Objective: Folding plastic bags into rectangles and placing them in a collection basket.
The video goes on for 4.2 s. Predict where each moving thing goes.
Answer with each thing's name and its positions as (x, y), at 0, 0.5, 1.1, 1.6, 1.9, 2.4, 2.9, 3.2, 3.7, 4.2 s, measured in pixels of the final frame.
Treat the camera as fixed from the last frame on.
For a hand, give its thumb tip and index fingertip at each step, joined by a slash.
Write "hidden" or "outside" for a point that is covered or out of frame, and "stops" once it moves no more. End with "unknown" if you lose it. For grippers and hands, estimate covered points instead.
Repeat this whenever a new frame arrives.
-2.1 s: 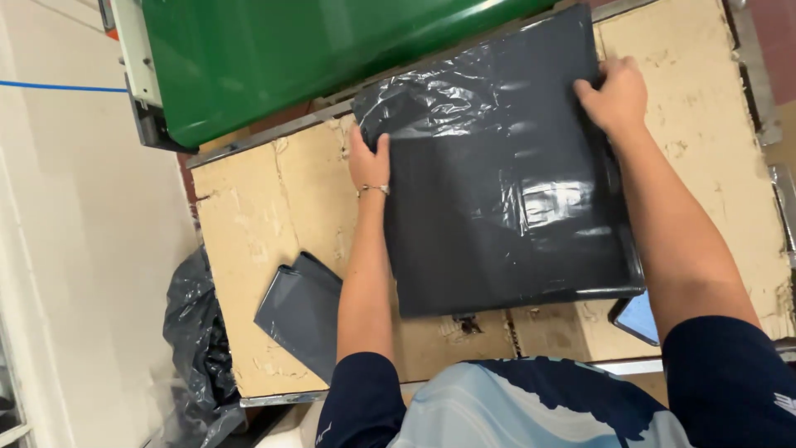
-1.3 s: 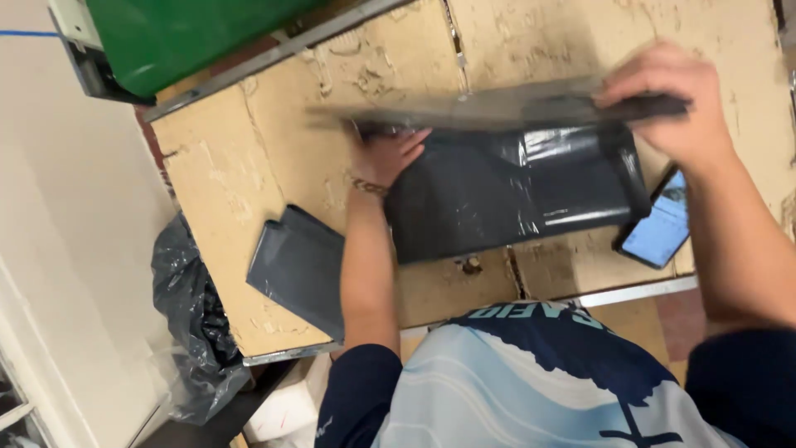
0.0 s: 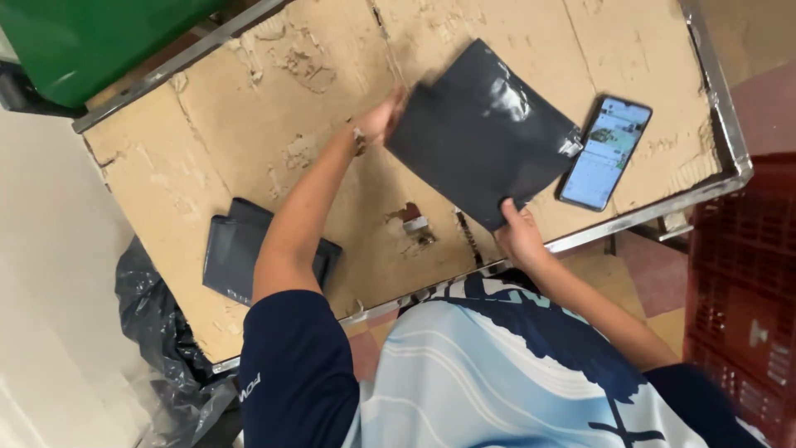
black plastic bag: (485, 131) (499, 160) (411, 213) (329, 256) (266, 260) (274, 263) (265, 284) (395, 301) outside outside
folded black plastic bag: (246, 251) (246, 251) (246, 251) (260, 272) (290, 326) (267, 274) (258, 297) (388, 314) hidden hidden
left hand: (411, 109)/(413, 135) (444, 150)/(435, 141) (199, 264)/(178, 257) (229, 242)/(213, 248) (202, 263)/(211, 249) (221, 256)/(219, 243) (252, 257)/(240, 239) (390, 333)/(318, 270) outside outside
right hand: (508, 206)/(498, 205) (505, 211)/(501, 203) (462, 242)/(464, 217) (371, 284)/(374, 255) (310, 280)/(313, 266) (297, 332)/(290, 314) (284, 307)/(290, 247) (447, 299)/(460, 272) outside outside

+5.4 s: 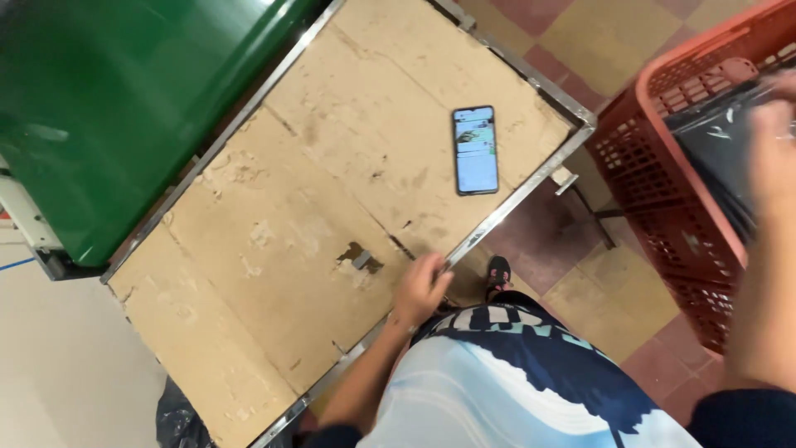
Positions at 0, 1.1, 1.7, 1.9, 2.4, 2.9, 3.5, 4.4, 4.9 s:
smartphone: (474, 151) (416, 235) (389, 266) (389, 269) (366, 298) (351, 330) (367, 237) (376, 108) (489, 148)
black plastic bag: hidden hidden hidden hidden hidden hidden hidden (249, 48) (295, 122)
left hand: (455, 278)/(448, 261) (398, 235)/(398, 221) (369, 272)/(372, 248) (367, 277)/(370, 252) (293, 285)/(327, 251) (269, 239)/(277, 233) (266, 132)/(280, 135) (247, 94)/(263, 91) (278, 191)/(286, 194)
right hand: (758, 94)/(758, 79) (413, 269)/(420, 239) (386, 284)/(378, 279) (379, 291)/(371, 285) (370, 306)/(352, 287) (341, 336)/(320, 316) (354, 232)/(332, 213) (356, 97)/(351, 113) (521, 123)/(491, 124)

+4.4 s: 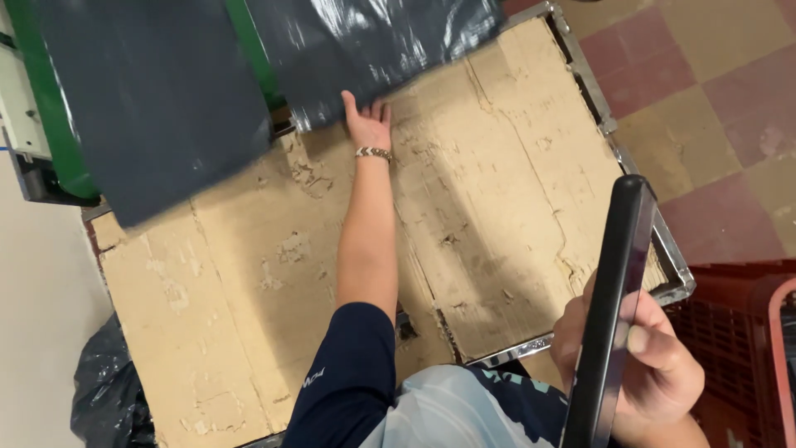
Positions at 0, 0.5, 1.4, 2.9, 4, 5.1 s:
smartphone: (612, 317) (588, 278) (610, 265) stops
black plastic bag: (367, 44) (400, 167) (381, 345) (416, 218) (417, 220) (430, 273)
left hand: (344, 93)/(357, 92) (356, 244)/(357, 242) (306, 341)/(319, 302) (342, 355)/(335, 363) (336, 206)/(365, 208) (392, 308)/(358, 266)
right hand: (627, 331)/(603, 338) (662, 297)/(611, 264) (551, 422)/(559, 414) (533, 291)/(539, 266) (433, 125)/(431, 114) (425, 258)/(435, 217)

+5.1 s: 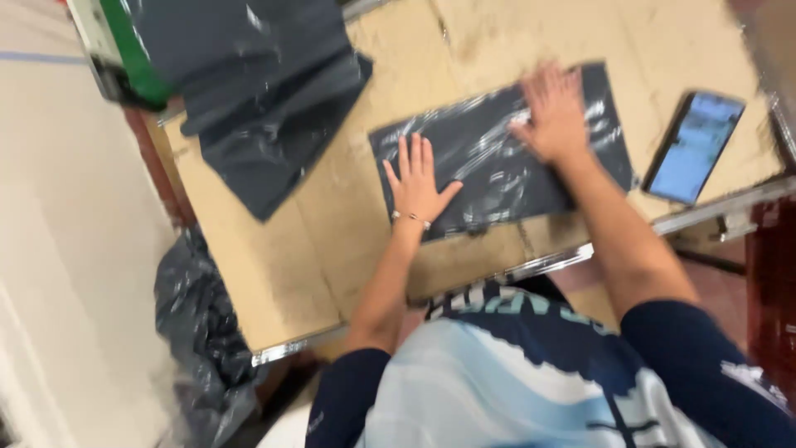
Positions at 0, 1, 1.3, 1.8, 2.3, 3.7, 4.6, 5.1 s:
black plastic bag: (500, 152) (558, 160) (560, 148) stops
black plastic bag: (255, 87) (255, 87) (255, 87) (219, 87) (245, 218) (270, 170) (244, 248) (267, 286)
left hand: (460, 185)/(427, 141) (483, 159)/(479, 149) (427, 195)/(412, 177) (387, 213)/(386, 208) (313, 232)/(323, 228) (238, 171)/(228, 173) (231, 210)/(255, 198) (328, 311)/(313, 289)
right hand: (504, 120)/(518, 70) (597, 179)/(622, 168) (405, 106)/(410, 84) (337, 115)/(351, 107) (390, 181)/(400, 173) (371, 73)/(381, 63) (391, 217)/(392, 210) (408, 278)/(378, 249)

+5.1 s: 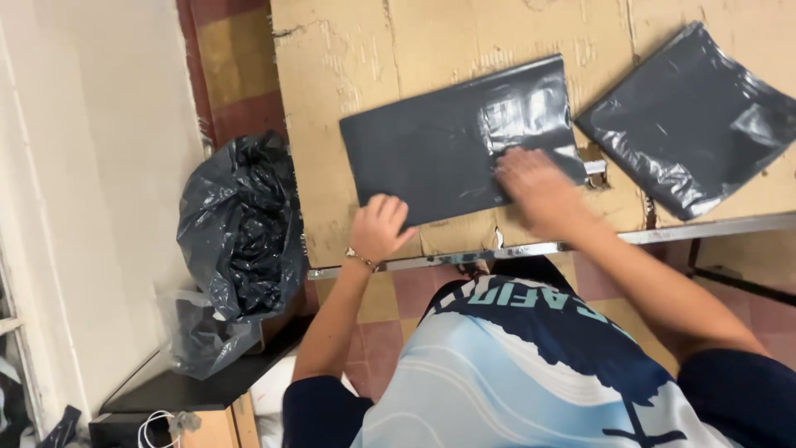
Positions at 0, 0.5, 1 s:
black plastic bag: (460, 139) (481, 181) (499, 152)
left hand: (419, 230)/(405, 204) (446, 177)/(454, 199) (439, 144)/(422, 143)
right hand: (520, 211)/(499, 172) (488, 250)/(494, 259) (534, 202)/(534, 186)

